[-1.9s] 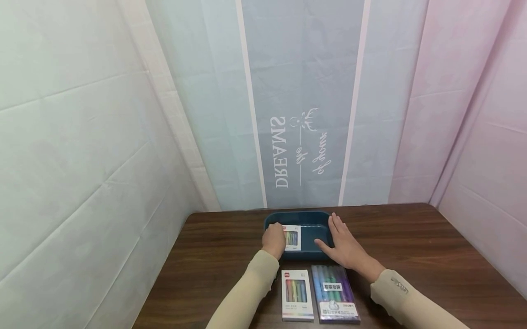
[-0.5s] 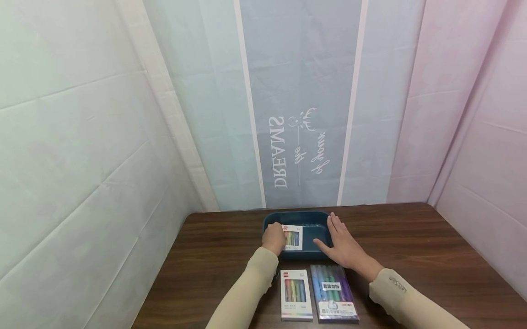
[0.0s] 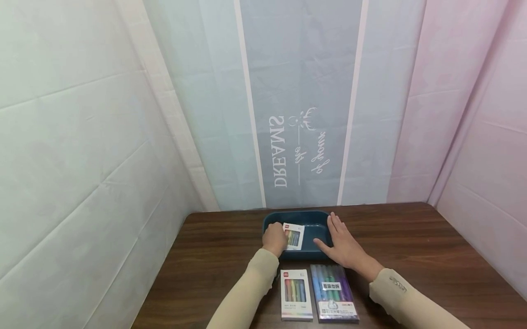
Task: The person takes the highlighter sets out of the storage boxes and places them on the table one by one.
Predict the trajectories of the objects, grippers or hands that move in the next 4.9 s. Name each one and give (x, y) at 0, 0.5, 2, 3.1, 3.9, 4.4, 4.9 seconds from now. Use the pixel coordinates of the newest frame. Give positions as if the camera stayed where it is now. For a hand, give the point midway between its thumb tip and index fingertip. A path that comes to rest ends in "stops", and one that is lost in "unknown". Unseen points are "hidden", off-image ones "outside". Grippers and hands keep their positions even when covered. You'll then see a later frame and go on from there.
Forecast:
white box of pastel highlighters: (292, 239) (294, 238) (297, 235) (297, 234) (298, 231) (298, 229) (296, 227)

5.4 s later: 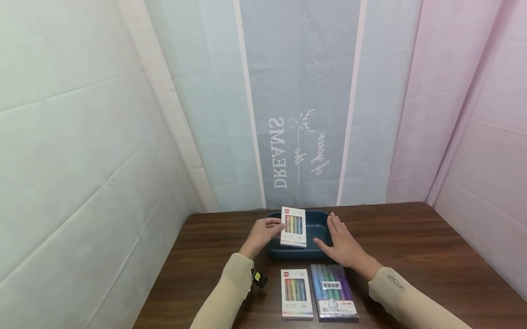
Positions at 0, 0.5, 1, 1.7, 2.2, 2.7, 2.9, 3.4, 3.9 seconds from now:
white box of pastel highlighters: (293, 227) (292, 229) (287, 234) (281, 240) (274, 245) (267, 254) (264, 257) (258, 269) (255, 278)
left hand: (288, 226) (286, 227) (280, 233) (274, 239) (266, 245) (259, 256) (256, 259) (250, 270) (247, 280)

